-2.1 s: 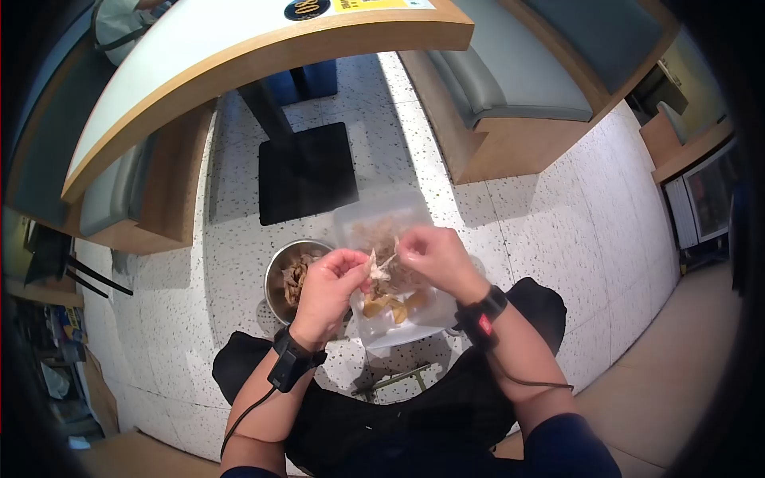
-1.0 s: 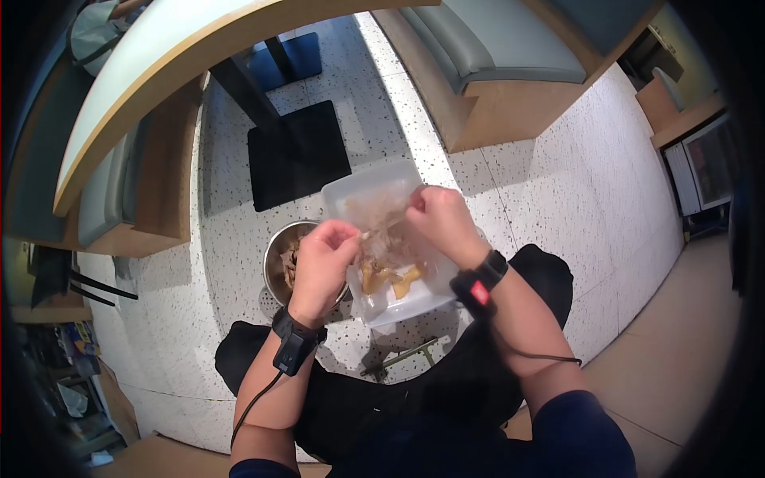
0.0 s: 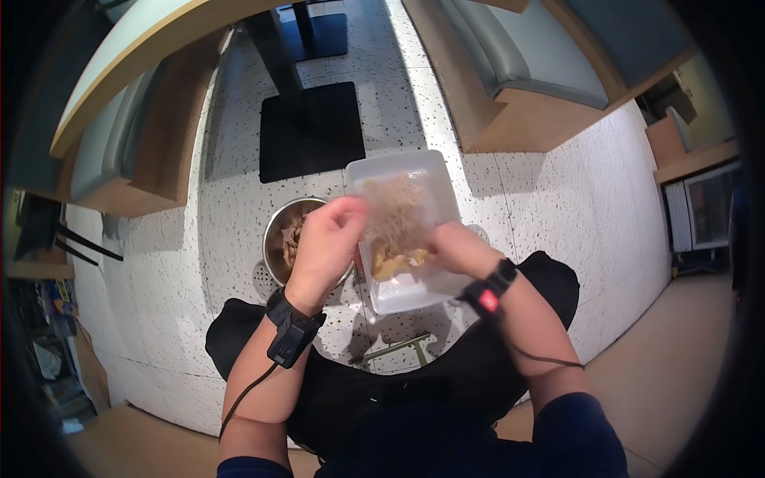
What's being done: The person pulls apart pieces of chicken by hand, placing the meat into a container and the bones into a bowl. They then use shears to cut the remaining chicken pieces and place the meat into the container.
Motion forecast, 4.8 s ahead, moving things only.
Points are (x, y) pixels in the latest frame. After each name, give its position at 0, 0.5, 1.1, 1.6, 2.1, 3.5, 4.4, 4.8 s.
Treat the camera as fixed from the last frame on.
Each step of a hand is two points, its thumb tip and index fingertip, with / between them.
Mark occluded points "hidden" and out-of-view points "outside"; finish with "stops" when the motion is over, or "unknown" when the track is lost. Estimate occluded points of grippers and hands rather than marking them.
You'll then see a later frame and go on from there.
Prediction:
chicken wing with yellow skin: (392, 263) (392, 263) (392, 263) (388, 248) (393, 206) (432, 207) (439, 208) (437, 231)
left hand: (365, 218)/(371, 211) (396, 241)/(403, 212) (372, 214)/(371, 196) (355, 210)/(353, 198) (386, 221)/(391, 207) (427, 248)/(424, 232) (417, 247)/(405, 231) (421, 263)/(415, 245)
right hand: (432, 250)/(432, 250) (431, 228)/(419, 242) (426, 279)/(436, 267) (406, 258)/(409, 257) (397, 248)/(397, 237) (444, 189)/(417, 215) (454, 184)/(424, 206) (450, 184)/(432, 219)

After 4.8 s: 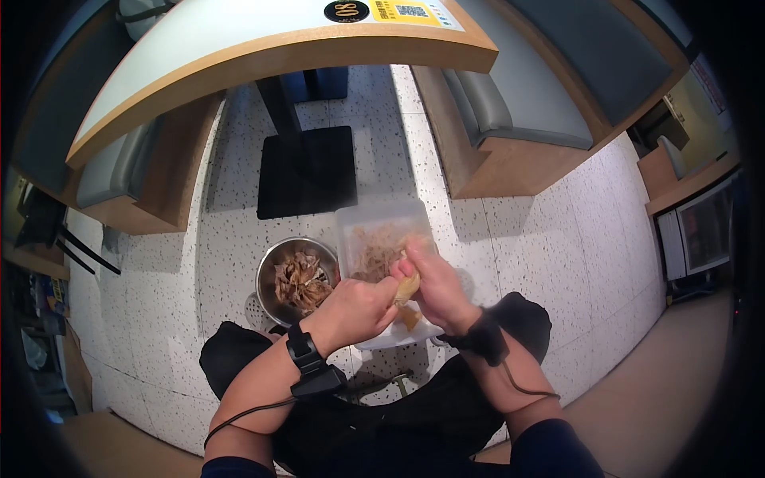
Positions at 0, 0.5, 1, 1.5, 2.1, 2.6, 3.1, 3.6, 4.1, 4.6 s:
chicken wing with yellow skin: (408, 277) (408, 290) (449, 240) (430, 242) (385, 259) (382, 265) (379, 260) (378, 262) (384, 259) (374, 251)
yellow chicken wing tip: hidden hidden (393, 341) (396, 297) (385, 305) stops
left hand: (393, 305)/(389, 289) (384, 322)/(393, 313) (386, 350)/(400, 355) (406, 297)/(393, 264) (381, 264)/(384, 255) (368, 257)/(378, 257) (384, 264)/(384, 250) (375, 267)/(372, 253) (378, 267)/(377, 249) (365, 249)/(360, 242)
right hand: (422, 235)/(404, 266) (411, 242)/(401, 278) (456, 216)/(451, 245) (435, 238)/(412, 244) (387, 269)/(384, 261) (392, 261)/(387, 248) (389, 265)/(388, 249) (395, 262)/(396, 249) (394, 265)/(401, 263) (396, 260)/(395, 273)

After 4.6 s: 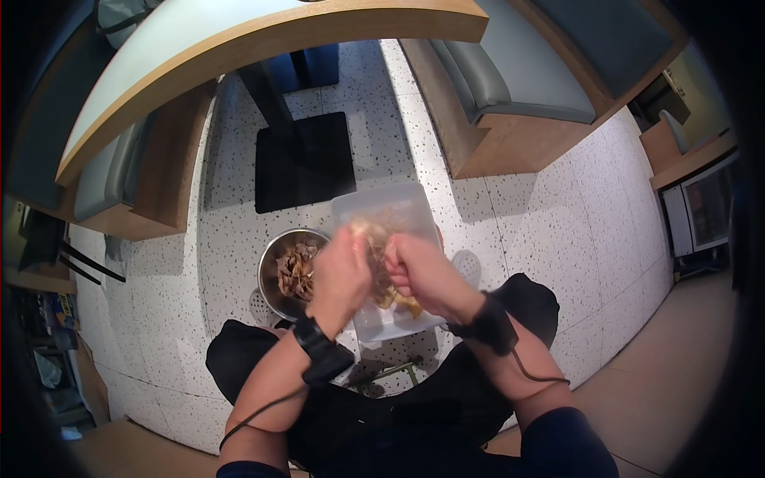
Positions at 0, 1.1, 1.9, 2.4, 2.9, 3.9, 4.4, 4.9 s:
chicken wing with yellow skin: (369, 240) (365, 242) (375, 242) (385, 245) (386, 244) (384, 253) (386, 257) (384, 269)
left hand: (360, 239)/(355, 231) (357, 238)/(372, 228) (373, 253)/(373, 254) (383, 265)/(370, 264) (384, 268)/(378, 270) (379, 269)/(377, 268) (383, 273)/(383, 275) (373, 265)/(382, 269)
right hand: (393, 248)/(393, 262) (378, 251)/(383, 240) (379, 261)/(391, 253) (383, 253)/(386, 251) (388, 252)/(388, 257) (386, 262)/(381, 264) (386, 269)/(381, 270) (389, 264)/(383, 271)

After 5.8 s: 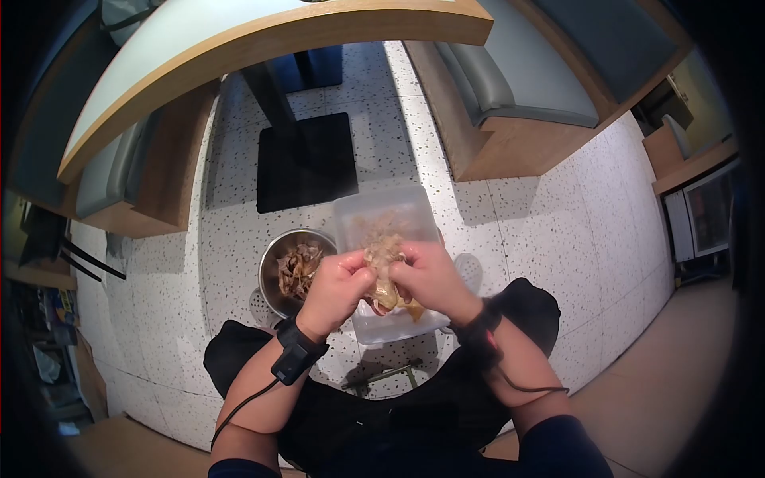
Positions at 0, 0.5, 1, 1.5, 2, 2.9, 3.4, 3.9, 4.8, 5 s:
chicken wing with yellow skin: (384, 268) (376, 262) (384, 256) (390, 263) (390, 280) (390, 256) (379, 246) (385, 256) (396, 245) (394, 244)
left hand: (375, 270)/(389, 268) (369, 258)/(379, 259) (380, 272)/(386, 275) (385, 279)/(384, 287) (379, 288)/(396, 294) (384, 269)/(391, 278) (371, 256)/(388, 270) (373, 265)/(388, 282) (381, 274)/(381, 254) (379, 269)/(382, 254)
right hand: (389, 263)/(381, 267) (381, 257)/(379, 252) (391, 260)/(389, 251) (392, 270)/(397, 260) (400, 276)/(401, 271) (392, 261)/(387, 257) (385, 247)/(383, 255) (384, 264)/(379, 258) (390, 253)/(387, 255) (389, 253)/(385, 255)

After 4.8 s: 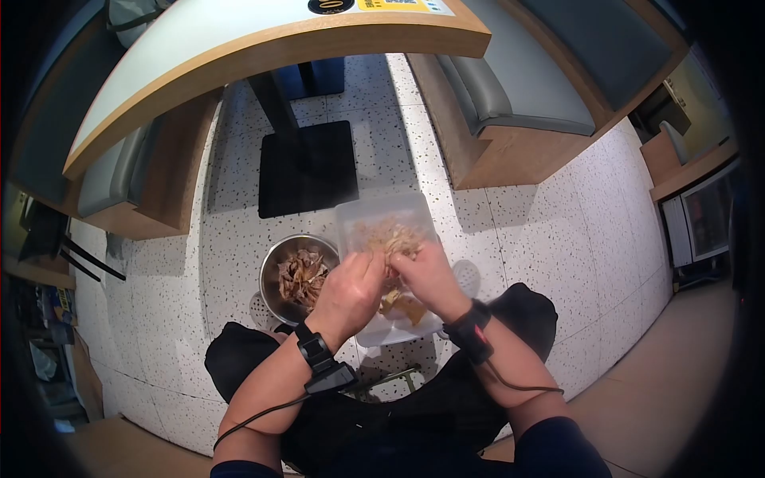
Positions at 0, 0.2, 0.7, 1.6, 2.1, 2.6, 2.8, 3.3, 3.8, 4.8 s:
chicken wing with yellow skin: (397, 249) (395, 248) (394, 251) (380, 246) (385, 249) (367, 248) (365, 243) (374, 239) (374, 253) (377, 282)
left hand: (382, 277)/(382, 257) (380, 272)/(383, 257) (383, 268)/(383, 262) (376, 269)/(383, 277) (382, 273)/(378, 286) (353, 255)/(367, 264) (356, 257)/(371, 257) (375, 263)/(381, 264) (378, 259)/(374, 242) (372, 291)/(371, 275)
right hand: (391, 257)/(388, 259) (390, 257)/(386, 259) (390, 256)/(384, 255) (382, 263)/(394, 264) (390, 256)/(400, 260) (387, 251)/(386, 267) (393, 244)/(389, 258) (388, 254)/(388, 247) (389, 262)/(390, 262) (384, 284)/(391, 279)

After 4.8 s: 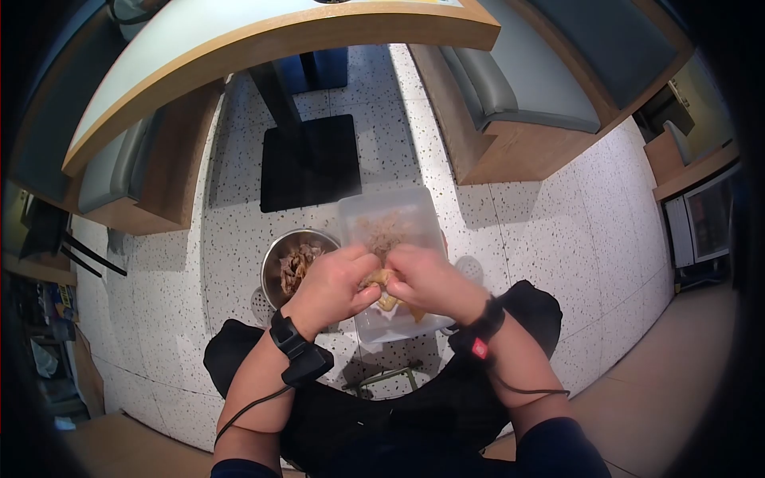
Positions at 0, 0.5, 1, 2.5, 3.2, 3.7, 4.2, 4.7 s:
chicken wing with yellow skin: (381, 278) (380, 273) (380, 246) (391, 253) (386, 259) (375, 264) stops
small chicken bone: hidden hidden hidden hidden (365, 264) (316, 255) (313, 256) hidden
left hand: (375, 287)/(375, 271) (371, 281)/(371, 274) (367, 264)/(367, 255) (386, 276)/(378, 249) (371, 265)/(369, 259) (329, 250)/(330, 249) (318, 269)/(312, 248) (375, 285)/(362, 284)
right hand: (388, 281)/(395, 275) (385, 276)/(389, 271) (417, 230)/(412, 235) (400, 244)/(396, 257) (389, 256)/(388, 251) (391, 254)/(389, 249) (389, 250)/(390, 263) (383, 269)/(392, 272)

